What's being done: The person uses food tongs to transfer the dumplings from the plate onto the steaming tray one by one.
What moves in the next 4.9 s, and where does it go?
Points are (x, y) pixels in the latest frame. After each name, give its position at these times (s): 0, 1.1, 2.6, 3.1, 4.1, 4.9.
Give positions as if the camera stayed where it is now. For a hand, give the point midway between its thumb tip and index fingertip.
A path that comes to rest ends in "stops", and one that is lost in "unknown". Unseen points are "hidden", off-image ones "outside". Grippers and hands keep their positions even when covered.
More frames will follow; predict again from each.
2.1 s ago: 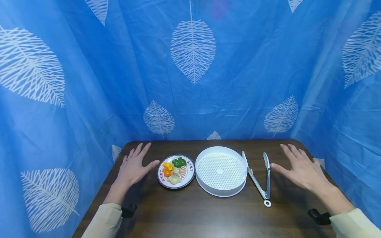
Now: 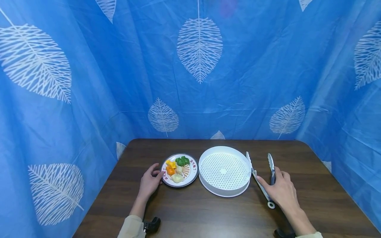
white-tipped metal food tongs: (264, 178) (264, 178) (269, 178) (274, 175) (256, 174) (235, 177)
right hand: (270, 173) (268, 177) (271, 182) (277, 177) (258, 174) (239, 178)

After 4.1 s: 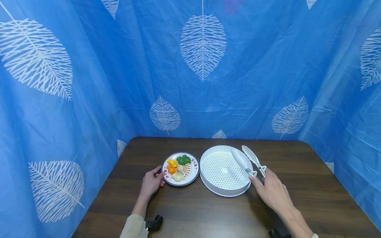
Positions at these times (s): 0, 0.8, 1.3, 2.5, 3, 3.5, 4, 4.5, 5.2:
white-tipped metal food tongs: (258, 174) (237, 177) (224, 179) (201, 181) (201, 182) (201, 182) (203, 181) (213, 178) (230, 177)
pale white dumpling: (178, 177) (178, 177) (178, 177) (178, 177) (179, 176) (179, 176) (180, 174) (189, 170) (208, 166)
right hand: (260, 175) (241, 178) (227, 178) (206, 184) (204, 184) (203, 184) (207, 182) (219, 180) (237, 178)

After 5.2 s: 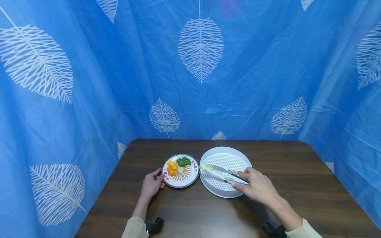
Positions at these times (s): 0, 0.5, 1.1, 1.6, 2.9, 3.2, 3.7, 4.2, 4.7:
white-tipped metal food tongs: (230, 178) (233, 181) (233, 181) (231, 177) (200, 180) (199, 179) (198, 179) (199, 179) (202, 178)
pale white dumpling: (207, 167) (210, 173) stops
right hand: (236, 179) (239, 184) (238, 184) (237, 179) (205, 182) (203, 182) (201, 182) (202, 183) (207, 182)

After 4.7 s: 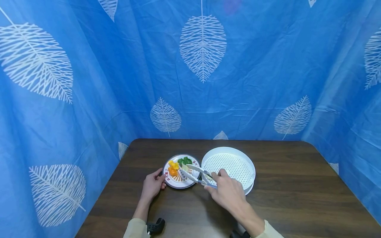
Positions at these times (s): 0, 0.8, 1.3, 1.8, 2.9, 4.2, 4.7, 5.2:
white-tipped metal food tongs: (204, 179) (225, 179) (234, 176) (232, 176) (223, 174) (193, 180) stops
pale white dumpling: (185, 168) (205, 165) (214, 162) (213, 164) (212, 168) stops
right hand: (209, 183) (231, 182) (238, 178) (237, 179) (228, 176) (197, 182) (193, 184) (196, 184)

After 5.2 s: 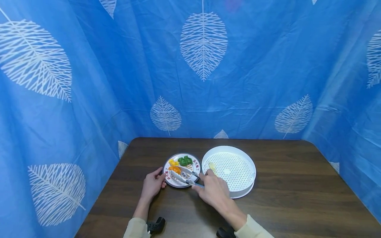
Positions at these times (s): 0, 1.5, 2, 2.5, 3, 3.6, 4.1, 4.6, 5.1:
white-tipped metal food tongs: (193, 179) (235, 180) (243, 180) (242, 179) (238, 178) (224, 174) (210, 170) (204, 167) (202, 165)
orange dumpling: (175, 169) (215, 164) (224, 166) (223, 166) stops
right hand: (197, 183) (241, 183) (249, 183) (247, 183) (243, 182) (229, 177) (214, 173) (208, 170) (206, 170)

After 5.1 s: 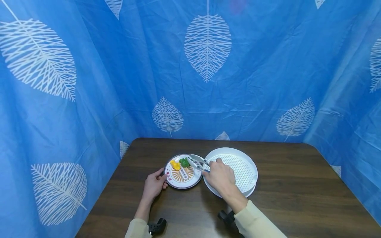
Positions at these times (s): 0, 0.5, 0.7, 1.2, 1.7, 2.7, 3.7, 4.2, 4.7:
white-tipped metal food tongs: (204, 167) (202, 167) (203, 167) (206, 167) (212, 169) (243, 183) (246, 188) (232, 182) (212, 175)
green dumpling: (189, 159) (190, 159) (191, 159) (192, 156) (191, 158) (219, 170) (225, 176) stops
right hand: (208, 171) (206, 172) (206, 172) (208, 171) (215, 172) (249, 186) (252, 192) (237, 187) (216, 178)

